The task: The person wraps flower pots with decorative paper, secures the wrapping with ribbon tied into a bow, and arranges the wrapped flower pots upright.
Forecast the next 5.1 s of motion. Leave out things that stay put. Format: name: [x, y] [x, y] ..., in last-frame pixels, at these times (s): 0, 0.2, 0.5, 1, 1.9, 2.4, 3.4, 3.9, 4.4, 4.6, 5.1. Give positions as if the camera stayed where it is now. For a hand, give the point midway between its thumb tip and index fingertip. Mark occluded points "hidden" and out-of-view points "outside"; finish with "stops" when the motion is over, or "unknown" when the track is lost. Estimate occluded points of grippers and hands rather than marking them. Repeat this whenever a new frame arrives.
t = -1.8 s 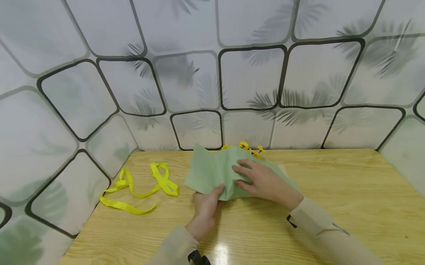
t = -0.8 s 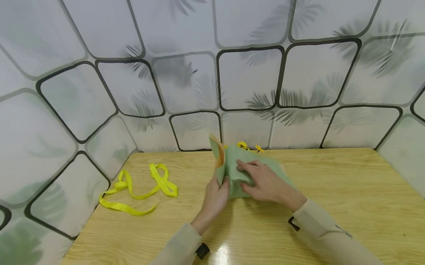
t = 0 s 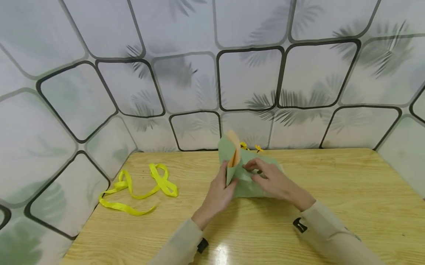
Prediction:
green wrapping paper: [244, 174] [243, 174] [243, 173] [244, 174] [243, 174] [242, 174] [246, 177] [244, 177] [243, 177] [243, 181] [242, 187]
pot of yellow flowers: [246, 147] [246, 147] [246, 147] [246, 147] [246, 147] [246, 147] [246, 147] [246, 147] [243, 147] [244, 151] [244, 156]
left hand: [232, 166] [235, 168] [237, 171] [240, 175] [235, 168] [236, 170] unknown
right hand: [248, 169] [248, 166] [249, 164] [247, 169] [249, 169] [242, 165] [243, 155] [244, 178] [244, 180] [244, 184] [246, 193]

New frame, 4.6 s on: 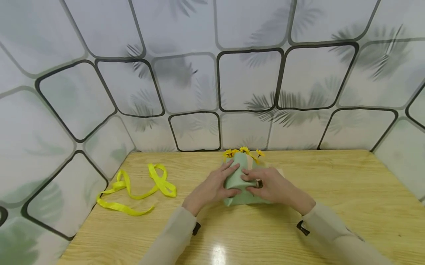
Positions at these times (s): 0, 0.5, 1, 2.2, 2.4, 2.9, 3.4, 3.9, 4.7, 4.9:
green wrapping paper: [242, 181] [241, 188] [248, 189] [258, 188] [258, 188] [256, 187] [257, 187] [261, 187] stops
left hand: [239, 178] [239, 186] [241, 192] [247, 192] [246, 191] [247, 191] [249, 193] [256, 192] [256, 196] [256, 196]
right hand: [243, 184] [245, 193] [252, 186] [283, 184] [281, 182] [275, 184] [272, 185] [274, 185] [283, 178] [282, 177]

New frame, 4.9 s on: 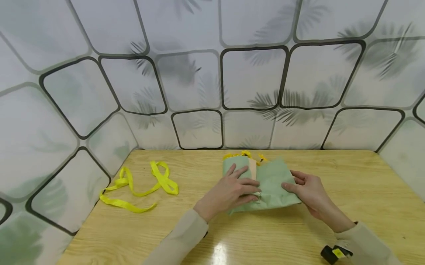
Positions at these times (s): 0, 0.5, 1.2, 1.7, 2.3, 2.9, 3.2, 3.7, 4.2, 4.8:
green wrapping paper: [262, 186] [259, 184] [260, 184] [255, 184] [252, 185] [246, 185] [240, 185] stops
left hand: [258, 195] [258, 194] [251, 191] [247, 191] [247, 191] [243, 184] [232, 167] [236, 172] [232, 177] [232, 174]
right hand: [284, 176] [276, 167] [273, 167] [267, 167] [255, 168] [250, 171] [244, 176] [236, 183] [245, 190] [247, 201]

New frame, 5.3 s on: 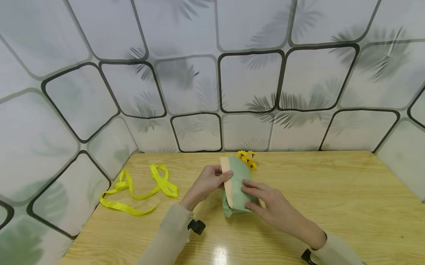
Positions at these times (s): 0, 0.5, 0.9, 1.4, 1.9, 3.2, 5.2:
pot of yellow flowers: [247, 158] [247, 158] [247, 158] [247, 158] [247, 158] [253, 160] [257, 163]
yellow ribbon: [141, 197] [141, 197] [141, 197] [141, 197] [141, 197] [141, 197] [156, 191]
left hand: [233, 173] [234, 174] [232, 172] [234, 196] [233, 196] [235, 191] [157, 211]

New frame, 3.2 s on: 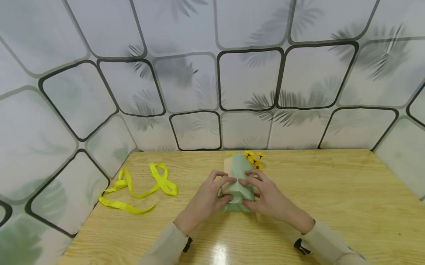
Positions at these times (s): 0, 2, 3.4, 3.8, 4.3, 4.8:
yellow ribbon: [140, 195] [155, 190] [178, 186] [206, 184] [192, 185] [192, 185]
left hand: [235, 189] [156, 209] [261, 140] [246, 156] [238, 202] [241, 195]

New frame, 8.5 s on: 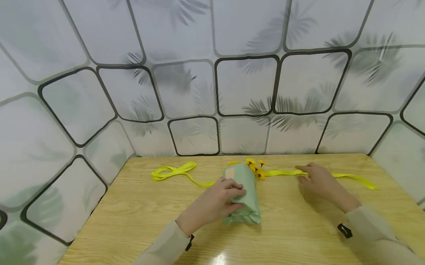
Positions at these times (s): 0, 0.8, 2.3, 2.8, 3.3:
green wrapping paper: [244, 191] [240, 192] [242, 191] [242, 188] [245, 177]
pot of yellow flowers: [254, 166] [253, 165] [254, 161] [254, 159] [255, 144]
left hand: [245, 201] [236, 190] [232, 191] [233, 185] [235, 178]

